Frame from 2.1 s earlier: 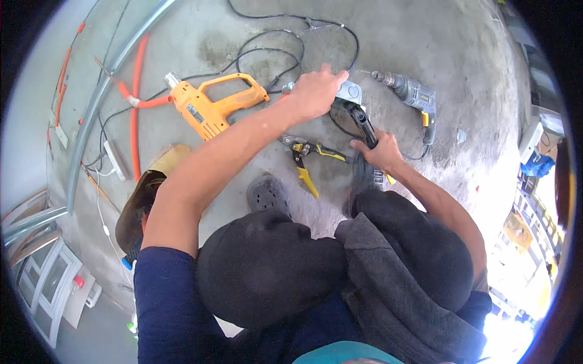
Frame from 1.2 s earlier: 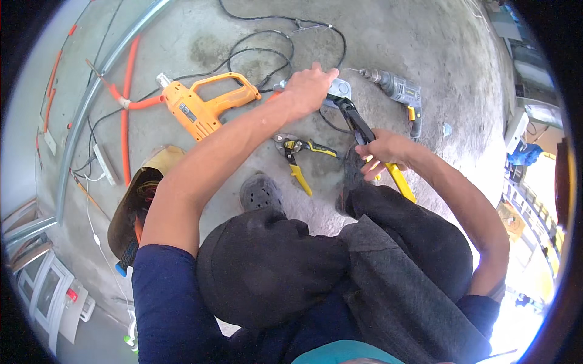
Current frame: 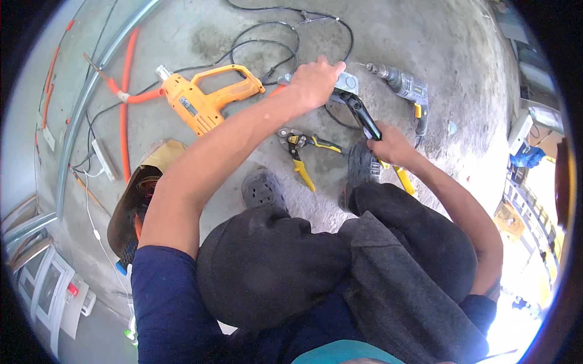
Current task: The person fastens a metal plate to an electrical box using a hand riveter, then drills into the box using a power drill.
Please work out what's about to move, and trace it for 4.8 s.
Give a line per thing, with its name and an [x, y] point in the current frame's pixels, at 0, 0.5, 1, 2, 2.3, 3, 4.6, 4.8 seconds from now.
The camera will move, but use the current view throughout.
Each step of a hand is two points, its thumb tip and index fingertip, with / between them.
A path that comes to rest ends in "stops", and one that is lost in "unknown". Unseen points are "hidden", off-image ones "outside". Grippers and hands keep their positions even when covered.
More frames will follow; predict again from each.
metal electrical box with mounting plate: [345, 83] [345, 84] [344, 83] [343, 85] [345, 85] [333, 82] [328, 85] [343, 82]
black hand riveter with yellow grips: [369, 126] [366, 125] [365, 124] [363, 121] [397, 132] [395, 149] [393, 155] [393, 155]
left hand: [325, 83]/[340, 63] [323, 87]/[340, 62] [322, 88]/[339, 62] [322, 88]/[336, 65] [323, 88]/[338, 63] [317, 90]/[328, 64] [320, 95]/[328, 69] [338, 96]/[340, 68]
right hand: [371, 138]/[372, 130] [358, 134]/[371, 134] [354, 134]/[370, 135] [354, 133]/[369, 136] [383, 142]/[396, 148] [390, 158]/[406, 142] [357, 105]/[360, 82] [357, 93]/[359, 69]

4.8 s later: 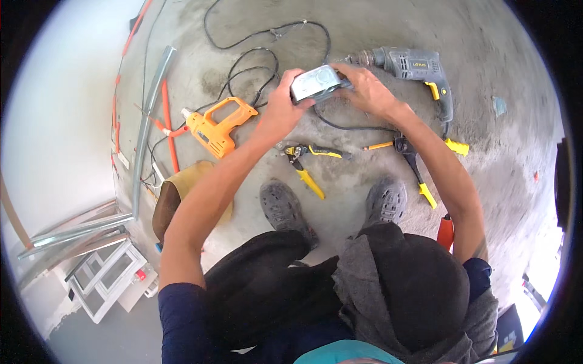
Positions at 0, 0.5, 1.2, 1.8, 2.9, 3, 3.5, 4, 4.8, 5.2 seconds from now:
metal electrical box with mounting plate: [316, 84] [324, 86] [324, 87] [328, 86] [328, 86] [326, 86] [332, 85] [327, 83] [331, 72] [302, 84]
grey corded power drill: [412, 65] [412, 65] [412, 65] [407, 62] [411, 66] [408, 66] [408, 71] [408, 74] [434, 111] [471, 117]
left hand: [315, 100]/[304, 72] [329, 106]/[313, 75] [347, 74]/[325, 82] [346, 74]/[324, 82] [345, 75]/[326, 84] [346, 75]/[326, 84] [348, 77]/[320, 89] [344, 70]/[321, 88] [347, 61]/[320, 77] [315, 68]/[296, 88]
right hand: [340, 90]/[331, 64] [345, 86]/[336, 64] [344, 85]/[337, 68] [429, 76]/[443, 65] [429, 88]/[438, 82] [433, 85]/[442, 82] [436, 86]/[427, 90] [438, 84]/[424, 86] [463, 154]/[470, 113] [488, 166]/[504, 123]

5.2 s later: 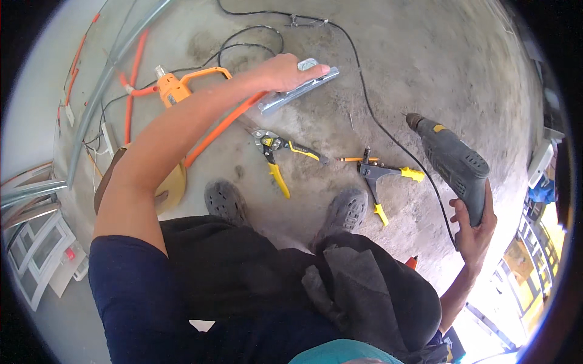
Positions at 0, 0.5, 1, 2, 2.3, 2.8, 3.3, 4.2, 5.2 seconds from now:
grey corded power drill: [453, 158] [396, 152] [367, 136] [362, 136] [369, 138] [374, 130] [374, 129] [360, 131] [365, 127]
left hand: [327, 69]/[293, 80] [326, 77]/[294, 82] [326, 77]/[294, 79] [289, 95]/[277, 74] [289, 101]/[276, 81] [288, 100]/[276, 81] [286, 78]/[284, 86] [290, 83]/[279, 97] [300, 77]/[283, 98]
right hand: [460, 199]/[479, 171] [410, 198]/[430, 159] [385, 183]/[406, 142] [378, 182]/[397, 137] [385, 186]/[403, 140] [392, 180]/[408, 137] [395, 172]/[409, 133] [392, 168]/[386, 111] [383, 172]/[388, 118]

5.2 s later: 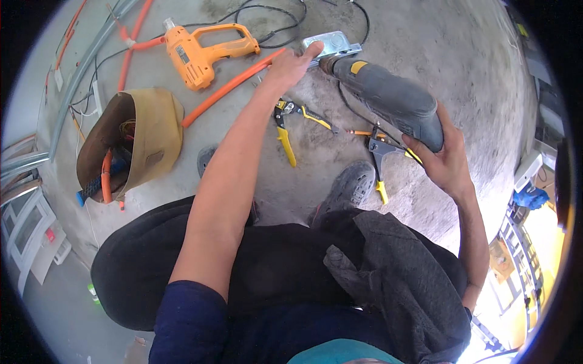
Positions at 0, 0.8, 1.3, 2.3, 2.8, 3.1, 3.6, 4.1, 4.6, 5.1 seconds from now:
right hand: [409, 138]/[419, 88] [411, 136]/[420, 83] [411, 136]/[420, 86] [404, 136]/[406, 80] stops

